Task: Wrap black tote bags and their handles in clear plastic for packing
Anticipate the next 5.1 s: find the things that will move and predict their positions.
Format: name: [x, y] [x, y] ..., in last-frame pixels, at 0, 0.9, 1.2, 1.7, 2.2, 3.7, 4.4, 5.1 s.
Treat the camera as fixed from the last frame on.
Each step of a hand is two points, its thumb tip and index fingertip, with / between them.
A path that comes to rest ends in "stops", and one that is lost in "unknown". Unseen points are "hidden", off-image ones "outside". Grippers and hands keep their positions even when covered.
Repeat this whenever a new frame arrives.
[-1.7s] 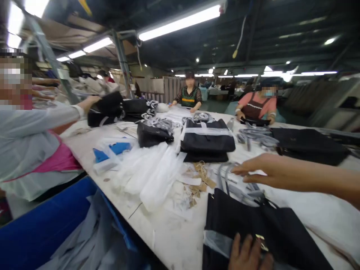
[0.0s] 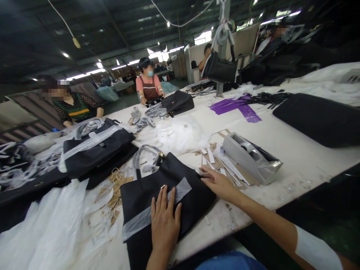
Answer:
long clear plastic wrapping strip: [157, 209] [159, 214] [161, 206] [161, 205] [158, 211] [127, 229] [169, 204] [168, 209]
left hand: [176, 204]/[174, 188] [173, 214]/[175, 194] [174, 214]/[175, 194] [177, 213]/[177, 194] [178, 213]/[177, 195] [120, 220]/[130, 197] [175, 203]/[179, 186] [190, 222]/[187, 193]
right hand: [202, 178]/[199, 167] [203, 177]/[202, 165] [213, 167]/[211, 161] [229, 160]/[244, 142] [215, 171]/[212, 170] [159, 229]/[140, 219] [154, 247]/[138, 235] outside

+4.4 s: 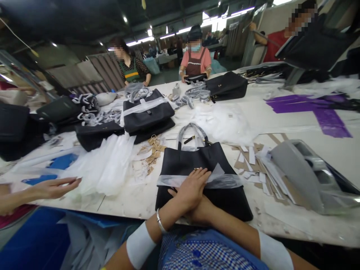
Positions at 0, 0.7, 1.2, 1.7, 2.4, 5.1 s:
long clear plastic wrapping strip: [200, 181] [202, 183] [192, 181] [183, 180] [194, 181] hidden
left hand: [204, 182]/[211, 170] [216, 203]/[218, 179] unknown
right hand: [178, 204]/[169, 191] [176, 247]/[169, 261] [83, 172]/[94, 178] [108, 165]/[112, 164] [240, 129]/[237, 127] [218, 126]/[212, 126]

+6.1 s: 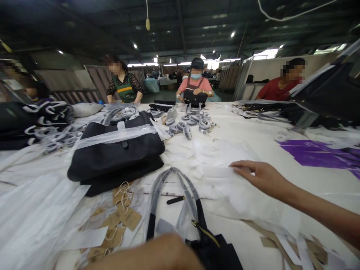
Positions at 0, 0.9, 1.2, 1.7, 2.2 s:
crumpled white translucent plastic bag: [236, 178] [230, 177] [246, 186] [275, 198] [270, 199]
left hand: [199, 237]/[207, 225] [194, 155]/[196, 151] [226, 159]/[222, 161] [269, 176]/[271, 170] [208, 159]/[209, 142]
right hand: [235, 169]/[230, 168] [235, 153]/[235, 148] [241, 148]/[236, 150] [269, 141]/[254, 146] [274, 149]/[261, 153]

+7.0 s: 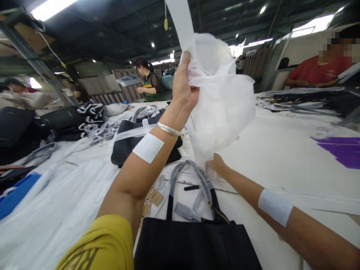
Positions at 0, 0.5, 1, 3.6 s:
crumpled white translucent plastic bag: [219, 101] [227, 99] [278, 160] hidden
bunch of white paper strips: [210, 167] [240, 185] hidden hidden
left hand: [185, 51]/[196, 47] [194, 53]/[204, 46] [287, 72]/[289, 78] unknown
right hand: [202, 152]/[202, 153] [224, 178]/[229, 185] unknown

